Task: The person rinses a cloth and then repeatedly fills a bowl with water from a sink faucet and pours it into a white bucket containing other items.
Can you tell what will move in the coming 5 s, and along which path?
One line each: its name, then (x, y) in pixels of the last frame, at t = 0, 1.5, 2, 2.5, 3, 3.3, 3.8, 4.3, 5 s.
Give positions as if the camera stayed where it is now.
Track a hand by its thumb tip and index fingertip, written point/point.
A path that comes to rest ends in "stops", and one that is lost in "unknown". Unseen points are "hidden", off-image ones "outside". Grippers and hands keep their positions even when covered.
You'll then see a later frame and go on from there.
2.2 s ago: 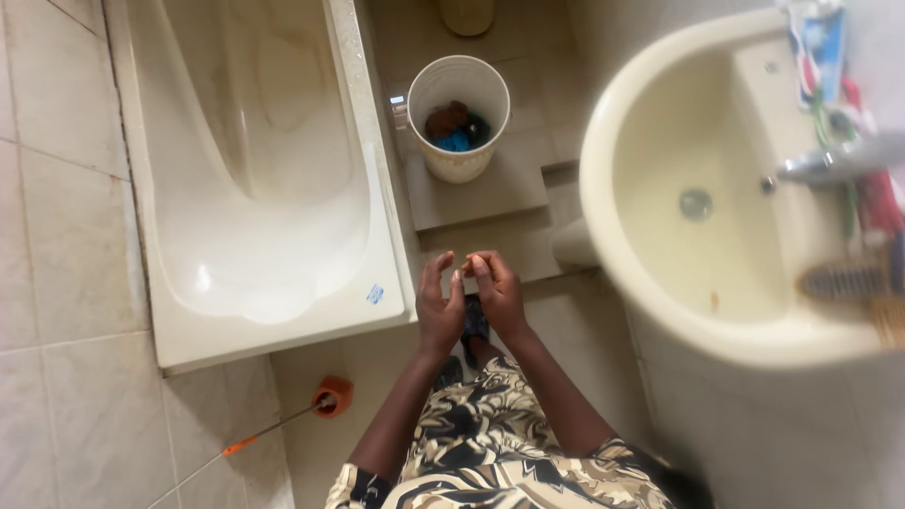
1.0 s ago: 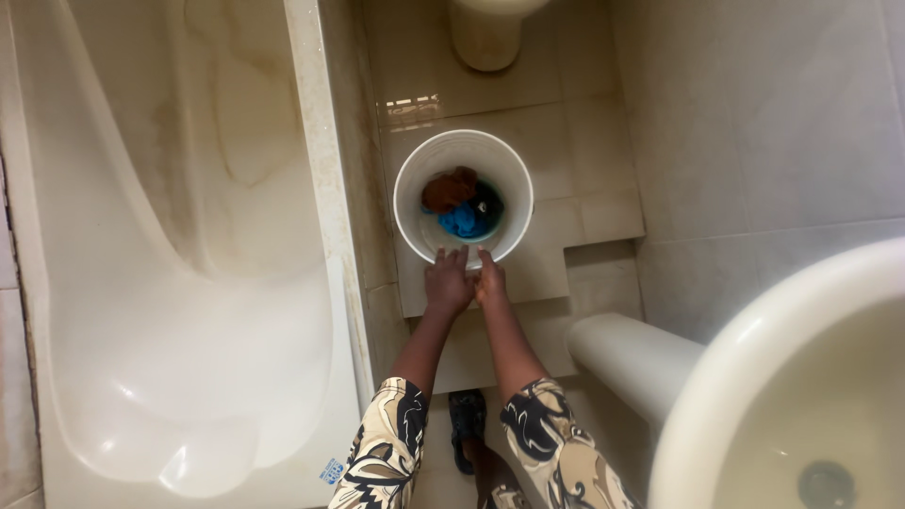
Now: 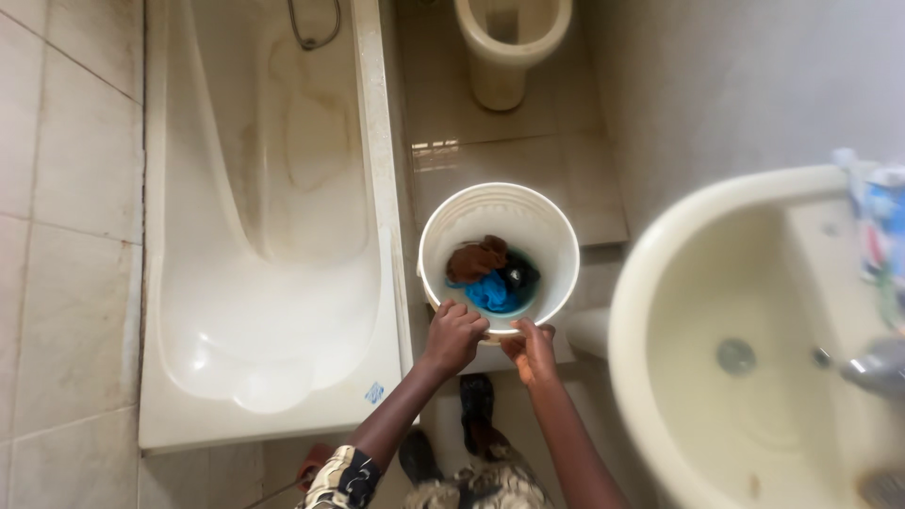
white plastic bucket: (498, 260) (325, 382) (274, 432) stops
brown cloth: (475, 260) (475, 260) (475, 260) (343, 322) (330, 343) (332, 353) (337, 367) (334, 375) (298, 349)
left hand: (484, 332)/(477, 335) (360, 468)/(360, 453) (317, 450)/(311, 433) (239, 439)/(235, 423) (241, 431)/(228, 414) (302, 421)/(254, 384) (217, 417)/(238, 406) (231, 445)/(239, 419) (213, 408)/(243, 363)
right hand: (520, 322)/(533, 321) (393, 454)/(411, 430) (370, 440)/(376, 411) (310, 390)/(311, 374) (297, 422)/(301, 396) (230, 483)/(231, 436) (281, 417)/(278, 397) (269, 415)/(275, 403) (257, 469)/(259, 468)

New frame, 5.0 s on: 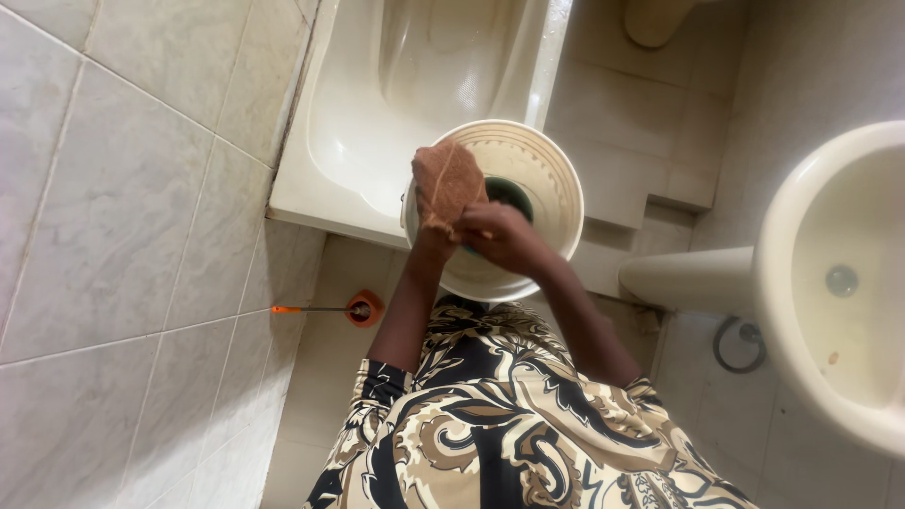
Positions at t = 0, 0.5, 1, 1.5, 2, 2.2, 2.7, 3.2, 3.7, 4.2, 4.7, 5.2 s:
brown cloth: (448, 184) (459, 199) (459, 182) (483, 188) (524, 188) (527, 188) (513, 178) (497, 175) (488, 175) (466, 99) (483, 96) (493, 137)
left hand: (431, 179)/(450, 158) (472, 205)/(469, 175) (484, 207)/(472, 173) (434, 190)/(436, 170) (442, 169)/(450, 168) (446, 163)/(455, 166) (430, 179)/(468, 177) (435, 185)/(406, 148) (408, 204)/(402, 177) (350, 139)/(355, 110) (393, 149)/(402, 129) (451, 211)/(436, 193)
right hand: (456, 238)/(455, 238) (519, 196)/(516, 169) (512, 170)/(494, 178) (574, 160)/(556, 149) (600, 161)/(576, 152) (592, 165)/(571, 153) (576, 150)/(558, 134) (581, 142)/(571, 132) (572, 136)/(572, 125) (574, 56)/(587, 43) (585, 94)/(584, 96) (591, 181)/(568, 171)

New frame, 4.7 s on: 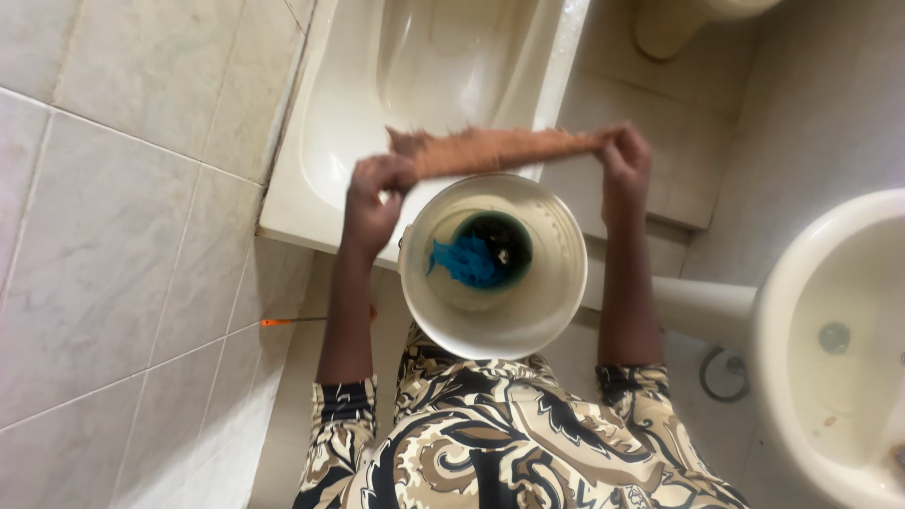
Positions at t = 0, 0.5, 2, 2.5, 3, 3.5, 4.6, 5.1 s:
brown cloth: (495, 150) (500, 185) (451, 157) (495, 191) (482, 175) stops
blue net sponge: (467, 262) (467, 262) (467, 262) (467, 262) (467, 262) (477, 261) (278, 212) (247, 184)
left hand: (395, 188)/(406, 170) (453, 252)/(439, 232) (433, 186)/(428, 151) (456, 241)/(465, 223) (467, 240)/(474, 226) (459, 236)/(461, 224) (269, 218)/(269, 202) (232, 205)/(223, 199)
right hand: (599, 140)/(598, 143) (597, 221)/(574, 210) (478, 131)/(472, 134) (552, 179)/(559, 164) (463, 252)/(458, 243) (482, 254)/(468, 241) (342, 183)/(347, 170) (279, 179)/(280, 172)

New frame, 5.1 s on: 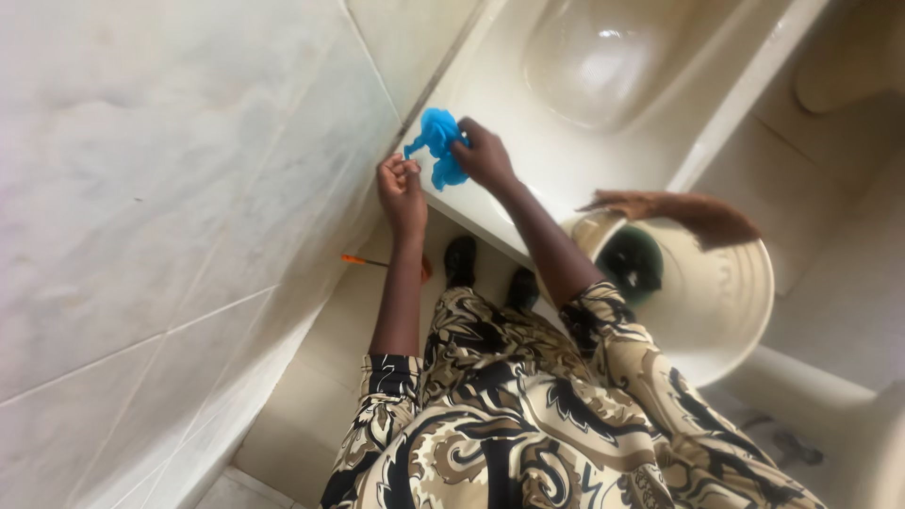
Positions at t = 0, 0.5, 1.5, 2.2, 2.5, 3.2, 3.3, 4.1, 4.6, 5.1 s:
blue net sponge: (440, 146) (429, 156) (429, 170) stops
black plastic bag: (635, 266) (635, 266) (635, 266) (638, 274) (639, 279) (502, 226) (471, 207) (402, 165) stops
left hand: (412, 160)/(402, 150) (429, 162)/(425, 151) (658, 273)/(663, 261) (648, 272)/(649, 269) (646, 268)/(655, 257) (531, 234)/(524, 208) (495, 217)/(487, 198) (450, 183)/(440, 169) (652, 282)/(658, 266) (690, 303)/(690, 289)
right hand: (458, 146)/(458, 138) (495, 173)/(498, 154) (637, 272)/(630, 267) (602, 265)/(601, 262) (668, 296)/(661, 287) (527, 247)/(509, 198) (490, 213)/(466, 191) (485, 215)/(476, 194) (647, 274)/(642, 273) (618, 235)/(619, 217)

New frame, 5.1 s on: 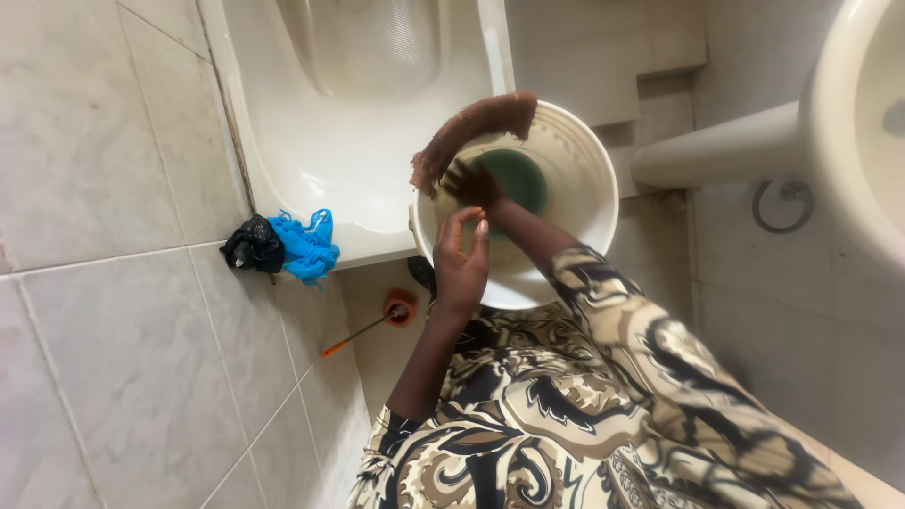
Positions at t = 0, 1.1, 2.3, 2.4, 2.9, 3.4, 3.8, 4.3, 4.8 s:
green plastic bowl: (506, 188) (586, 223) (901, 254) (887, 253) (834, 231) (864, 185) (810, 150) (660, 145) (583, 154)
left hand: (484, 225)/(480, 212) (573, 239)/(554, 206) (847, 230)/(839, 210) (847, 226)/(839, 209) (854, 209)/(851, 199) (836, 193)/(831, 184) (793, 215)/(782, 199) (654, 194)/(654, 176) (568, 204)/(565, 184)
right hand: (446, 190)/(433, 176) (693, 266)/(697, 237) outside outside (901, 288)/outside outside outside (734, 215)/(761, 171) (641, 219)/(663, 177)

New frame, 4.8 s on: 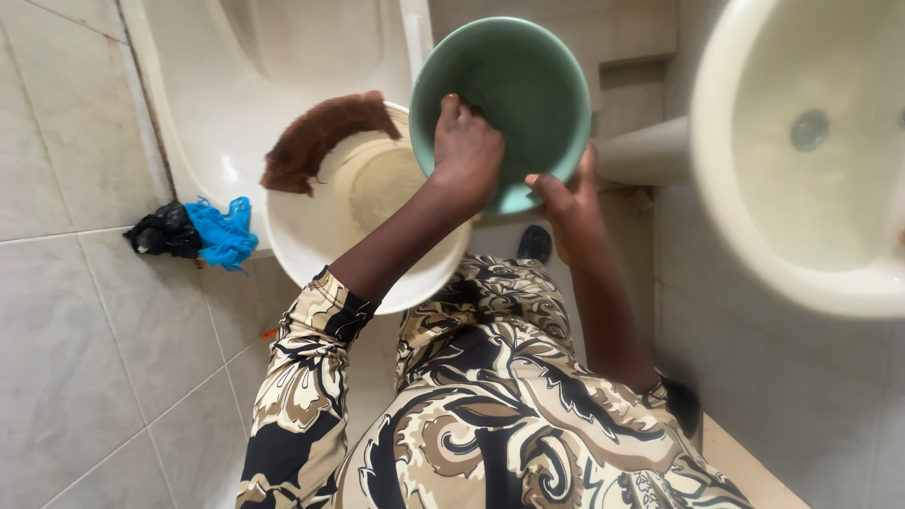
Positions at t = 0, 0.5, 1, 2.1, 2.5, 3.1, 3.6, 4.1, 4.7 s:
green plastic bowl: (501, 115) (458, 49) outside outside (648, 75) (861, 147) (854, 203) (841, 190) (832, 160)
left hand: (476, 166)/(473, 144) (447, 135)/(437, 135) (395, 123)/(378, 73) (359, 80)/(367, 60) (565, 181)/(594, 169) (776, 170)/(770, 135) (753, 203)/(747, 207) (762, 199)/(733, 181) (748, 177)/(738, 152)
right hand: (538, 178)/(566, 134) (492, 114)/(517, 77) (445, 29)/outside (468, 43)/(519, 12) (647, 154)/(716, 121) (840, 216)/(878, 195) outside outside (867, 228)/(886, 190)

